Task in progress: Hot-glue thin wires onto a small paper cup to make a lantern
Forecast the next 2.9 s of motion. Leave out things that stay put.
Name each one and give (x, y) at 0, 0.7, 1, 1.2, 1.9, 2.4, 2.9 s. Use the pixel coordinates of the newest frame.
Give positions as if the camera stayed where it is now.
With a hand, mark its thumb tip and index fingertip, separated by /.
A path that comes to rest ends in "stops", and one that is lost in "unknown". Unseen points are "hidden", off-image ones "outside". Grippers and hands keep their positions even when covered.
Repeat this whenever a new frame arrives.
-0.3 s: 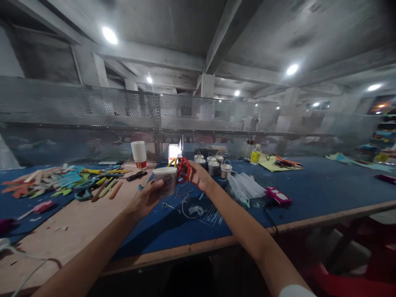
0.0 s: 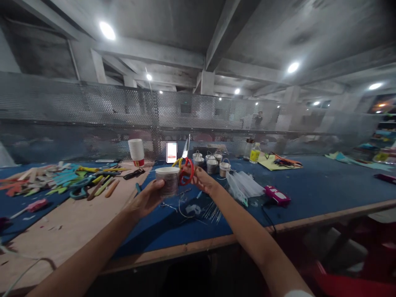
red and yellow handled scissors: (186, 165) (186, 177) (185, 180) (186, 182) (185, 182) (186, 185) (185, 187)
left hand: (165, 180)/(175, 175) (170, 183)/(166, 179) (171, 185)/(166, 180) (171, 186)/(167, 181) (169, 185)/(162, 175) (169, 189)/(165, 176) (169, 189)/(165, 176)
right hand: (182, 166)/(181, 169) (184, 191)/(192, 184) (182, 195)/(193, 185) (182, 196)/(192, 186) (181, 196)/(192, 187) (181, 198)/(194, 190) (181, 198)/(194, 193)

